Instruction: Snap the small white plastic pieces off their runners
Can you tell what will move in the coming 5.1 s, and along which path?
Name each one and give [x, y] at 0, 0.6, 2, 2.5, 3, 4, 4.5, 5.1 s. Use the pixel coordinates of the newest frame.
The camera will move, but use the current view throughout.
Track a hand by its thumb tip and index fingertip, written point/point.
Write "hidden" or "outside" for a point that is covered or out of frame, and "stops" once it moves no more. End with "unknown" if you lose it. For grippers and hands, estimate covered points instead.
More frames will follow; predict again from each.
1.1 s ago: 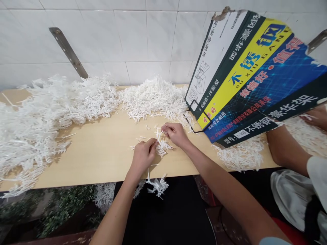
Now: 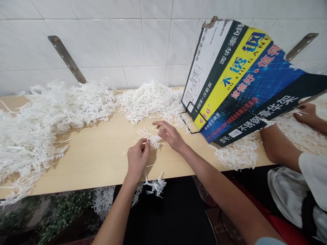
left hand: [149, 142]/[150, 143] [149, 142]/[151, 144] [153, 144]/[154, 147] [154, 142]/[152, 153] [153, 139]/[153, 151] [157, 147]/[150, 158] [155, 144]/[151, 156] [148, 139]/[148, 150]
right hand: [156, 133]/[152, 126] [150, 144]/[152, 140] [160, 128]/[164, 137] [151, 137]/[156, 143] [148, 140]/[146, 129] [167, 118]/[162, 127] [158, 128]/[156, 139] [153, 135]/[154, 139]

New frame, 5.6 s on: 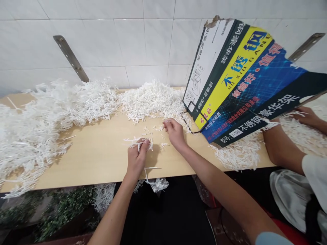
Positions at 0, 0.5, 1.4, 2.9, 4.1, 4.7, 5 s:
white plastic branched runner with small pieces: [146, 161] [146, 158] [149, 161] [148, 164] [136, 173] [139, 163] [139, 166]
left hand: [147, 139]/[149, 148] [149, 135]/[151, 140] [150, 140]/[151, 144] [149, 148]/[152, 147] [136, 154]/[142, 151] [139, 142]/[138, 153] [139, 142]/[140, 150]
right hand: [166, 119]/[163, 124] [147, 138]/[151, 148] [150, 144]/[154, 150] [146, 151]/[155, 156] [143, 155]/[153, 157] [147, 147]/[152, 153] [143, 150]/[149, 153]

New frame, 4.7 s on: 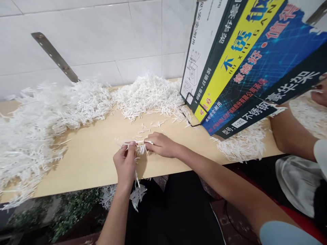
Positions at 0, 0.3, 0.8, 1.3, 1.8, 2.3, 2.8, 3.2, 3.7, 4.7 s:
white plastic branched runner with small pieces: [137, 163] [138, 166] [131, 174] [134, 169] [132, 170] [132, 168] [130, 167] [131, 167] [125, 168] [128, 167]
left hand: [134, 141]/[135, 153] [135, 141]/[137, 150] [114, 144]/[118, 153] [128, 141]/[131, 152] [120, 143]/[123, 150] [122, 143]/[127, 149] [119, 142]/[125, 147] [117, 142]/[123, 146] [104, 146]/[110, 151] [111, 146]/[113, 150]
right hand: [144, 146]/[150, 151] [140, 149]/[148, 152] [147, 140]/[152, 148] [140, 146]/[138, 142] [146, 137]/[141, 134] [142, 115]/[138, 109] [141, 135]/[135, 125] [143, 132]/[142, 132] [151, 147]/[147, 142] [142, 138]/[138, 126]

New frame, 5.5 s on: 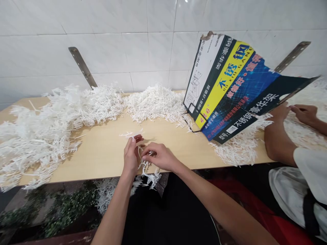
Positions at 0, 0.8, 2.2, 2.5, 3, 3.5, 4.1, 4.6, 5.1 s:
white plastic branched runner with small pieces: [143, 160] [146, 163] [153, 140] [153, 139] [154, 141] [155, 141] [152, 139] [155, 141] [158, 143]
left hand: [136, 138]/[140, 138] [151, 161]/[147, 162] [159, 136]/[157, 137] [156, 132]/[155, 139] [155, 131]/[151, 140] [159, 135]/[156, 141] [155, 134]/[150, 141] [160, 135]/[155, 143] [162, 138]/[156, 145]
right hand: [144, 157]/[142, 156] [161, 139]/[158, 135] [157, 129]/[159, 130] [159, 125]/[158, 130] [150, 139]/[153, 138] [161, 122]/[160, 134] [151, 138]/[151, 129] [154, 132]/[155, 138] [160, 124]/[156, 134]

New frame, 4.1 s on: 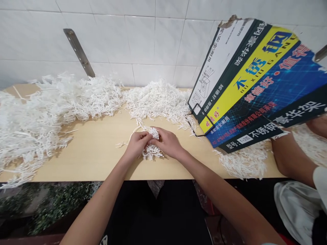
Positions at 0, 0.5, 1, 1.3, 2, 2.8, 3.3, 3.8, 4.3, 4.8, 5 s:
white plastic branched runner with small pieces: [150, 141] [153, 144] [156, 146] [155, 147] [157, 144] [156, 142] [157, 141] [154, 150] [153, 143] [152, 140] [154, 144]
left hand: [154, 135]/[147, 143] [159, 137]/[153, 146] [162, 141]/[154, 149] [160, 144]/[151, 150] [158, 142]/[151, 146] [158, 136]/[151, 144] [158, 139]/[149, 144] [157, 144]/[149, 151] [156, 138]/[149, 146] [160, 135]/[158, 136] [160, 137]/[153, 145]
right hand: [149, 140]/[150, 129] [153, 133]/[153, 140] [161, 125]/[155, 135] [173, 118]/[162, 129] [160, 125]/[158, 133] [158, 128]/[159, 138] [164, 123]/[164, 132] [171, 117]/[167, 126] [165, 127]/[163, 121] [158, 133]/[158, 131] [160, 136]/[160, 134]

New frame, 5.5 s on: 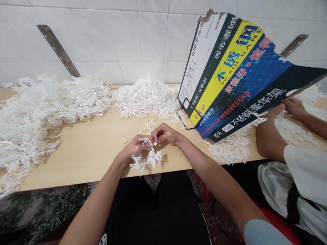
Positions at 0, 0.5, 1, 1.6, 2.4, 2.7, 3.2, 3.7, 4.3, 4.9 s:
white plastic branched runner with small pieces: [147, 148] [142, 139] [142, 141] [144, 144] [143, 145] [142, 142] [139, 141] [130, 137] [140, 140] [143, 138]
left hand: [155, 146]/[152, 148] [148, 129]/[142, 137] [147, 133]/[144, 137] [151, 137]/[147, 138] [151, 136]/[146, 140] [150, 131]/[147, 135] [149, 130]/[147, 134] [123, 125]/[126, 129] [143, 129]/[145, 133] [148, 132]/[142, 138]
right hand: [156, 142]/[156, 141] [153, 123]/[148, 121] [148, 135]/[145, 133] [151, 127]/[152, 133] [158, 119]/[156, 121] [152, 127]/[147, 125] [159, 126]/[157, 129] [157, 190]/[144, 179] [145, 113]/[147, 103] [145, 126]/[147, 125]

